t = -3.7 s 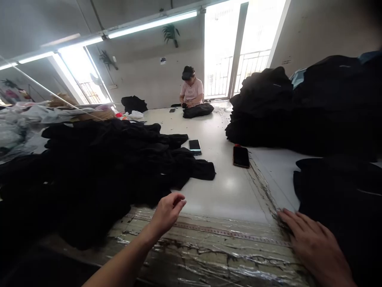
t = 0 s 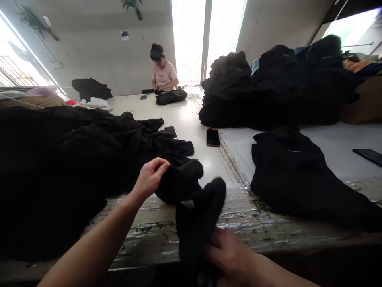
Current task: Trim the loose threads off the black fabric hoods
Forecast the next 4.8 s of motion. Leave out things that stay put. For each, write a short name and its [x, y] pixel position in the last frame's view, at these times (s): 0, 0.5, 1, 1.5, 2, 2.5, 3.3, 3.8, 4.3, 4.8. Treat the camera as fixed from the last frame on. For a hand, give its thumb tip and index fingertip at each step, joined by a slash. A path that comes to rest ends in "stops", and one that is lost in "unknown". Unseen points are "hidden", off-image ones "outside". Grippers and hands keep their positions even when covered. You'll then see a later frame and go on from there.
black fabric hood: [194, 206] [185, 226] [185, 225] [182, 230] [183, 225] [185, 225] [182, 232] [176, 230] [174, 207] [181, 218]
small thread snips: hidden [206, 209] [207, 193] [187, 206] [200, 189] [212, 177] [205, 176] [190, 207] [202, 203] [218, 197]
left hand: [169, 162]/[169, 166] [167, 205]/[177, 196] [177, 207]/[181, 210] [177, 208]/[181, 208] [177, 206]/[180, 203] [174, 207]/[177, 213] [159, 238]/[152, 254] [154, 205]/[158, 199] [185, 209]/[190, 210] [176, 218]/[183, 217]
right hand: [207, 260]/[199, 256] [196, 207]/[196, 210] [193, 190]/[195, 199] [189, 210]/[183, 204] [193, 192]/[190, 190] [192, 179]/[194, 187] [196, 176]/[198, 182] [173, 211]/[178, 215] [196, 199]/[194, 193] [206, 194]/[210, 200]

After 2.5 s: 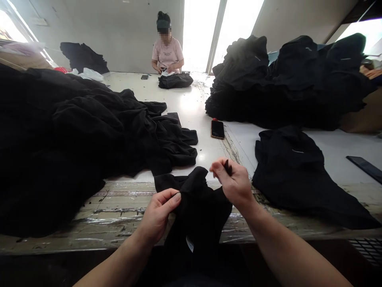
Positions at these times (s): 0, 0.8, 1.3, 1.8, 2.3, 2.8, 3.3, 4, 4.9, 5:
black fabric hood: [194, 214] [191, 220] [188, 218] [181, 195] [187, 205] [185, 224] stops
small thread snips: [227, 168] [215, 167] [207, 197] [210, 193] [227, 188] [199, 200] [199, 195] [196, 198] stops
left hand: [184, 195]/[186, 201] [171, 226]/[161, 240] [164, 192]/[169, 186] [193, 198]/[198, 198] [184, 206]/[190, 205] [191, 205]/[192, 203] [190, 206]/[192, 204] [189, 200]/[193, 200] [191, 201]/[194, 205] [191, 202]/[194, 206]
right hand: [205, 168]/[206, 177] [205, 166]/[206, 172] [189, 199]/[193, 203] [204, 189]/[202, 183] [214, 184]/[217, 190] [204, 202]/[198, 196] [203, 196]/[197, 195] [202, 199]/[196, 195] [200, 199]/[194, 198] [200, 199]/[194, 198]

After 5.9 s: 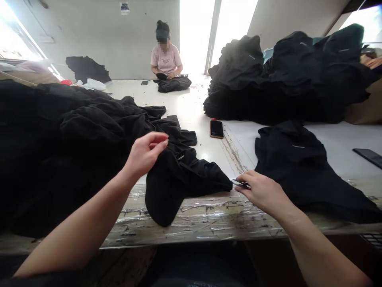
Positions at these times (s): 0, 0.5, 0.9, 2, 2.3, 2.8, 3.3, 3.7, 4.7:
black fabric hood: [179, 177] [180, 180] [194, 182] [197, 181] [197, 176] [196, 177] [197, 178] stops
small thread snips: [241, 184] [211, 172] [221, 173] [206, 183] [194, 194] [191, 197] [193, 199] [192, 200] [195, 214]
left hand: [170, 143]/[170, 139] [172, 166]/[169, 166] [181, 181]/[184, 188] [174, 182]/[179, 180] [175, 187]/[179, 185] [178, 192]/[180, 188] [180, 196]/[182, 191] [181, 197]/[182, 191] [181, 206]/[186, 203]
right hand: [237, 183]/[237, 181] [208, 173]/[208, 172] [218, 175]/[218, 168] [200, 189]/[200, 182] [181, 198]/[185, 196] [187, 199]/[185, 195] [188, 197]/[187, 198] [187, 200]/[186, 199] [188, 222]/[188, 207]

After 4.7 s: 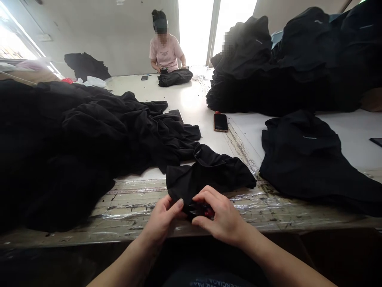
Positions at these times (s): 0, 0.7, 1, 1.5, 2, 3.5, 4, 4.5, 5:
black fabric hood: [203, 175] [205, 179] [204, 179] [204, 178] [205, 178] [194, 156] [194, 170] [190, 174] [193, 182]
small thread snips: [201, 210] [206, 225] [214, 200] [205, 207] [208, 205] [261, 141] [242, 161] [229, 166] [234, 173]
left hand: [187, 202]/[191, 198] [179, 193]/[182, 199] [186, 197]/[192, 202] [195, 203]/[197, 210] [196, 204]/[197, 212] [185, 181]/[185, 179] [197, 202]/[196, 204] [171, 190]/[169, 182] [207, 179]/[207, 176]
right hand: [194, 218]/[193, 203] [204, 219]/[198, 221] [209, 207]/[204, 198] [205, 206]/[201, 206] [203, 209]/[199, 202] [251, 144]/[250, 137] [232, 162]/[232, 162] [217, 171]/[216, 167] [215, 178]/[216, 174]

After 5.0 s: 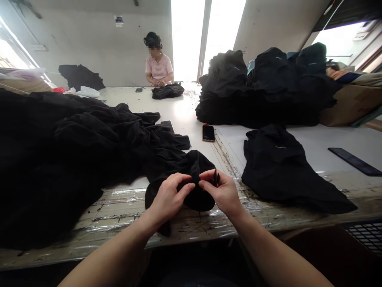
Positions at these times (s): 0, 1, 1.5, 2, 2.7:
black fabric hood: [180, 187] [177, 190] [171, 194] [172, 201] [171, 200]
small thread snips: [215, 178] [200, 196] [194, 192] [185, 187] [197, 200]
left hand: [192, 184]/[193, 181] [187, 198]/[186, 196] [173, 179]/[175, 182] [170, 190]/[171, 198] [176, 198]/[177, 204]
right hand: [199, 182]/[201, 179] [190, 201]/[194, 205] [181, 192]/[184, 199] [175, 184]/[178, 192] [191, 201]/[187, 193]

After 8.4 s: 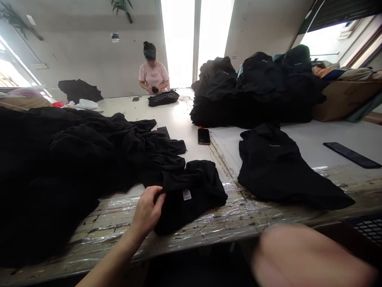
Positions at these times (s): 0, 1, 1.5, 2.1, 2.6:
black fabric hood: [188, 194] [175, 193] [178, 198] [172, 200] [169, 202]
small thread snips: hidden [236, 175] [225, 193] [212, 202] [203, 201]
left hand: [165, 193]/[166, 193] [131, 177]/[127, 174] [174, 192]/[174, 191] [188, 195]/[190, 197] [194, 199]/[198, 194]
right hand: [240, 239]/[241, 228] [224, 174]/[225, 172] [220, 189]/[216, 187] [206, 202]/[202, 188] [205, 199]/[196, 192]

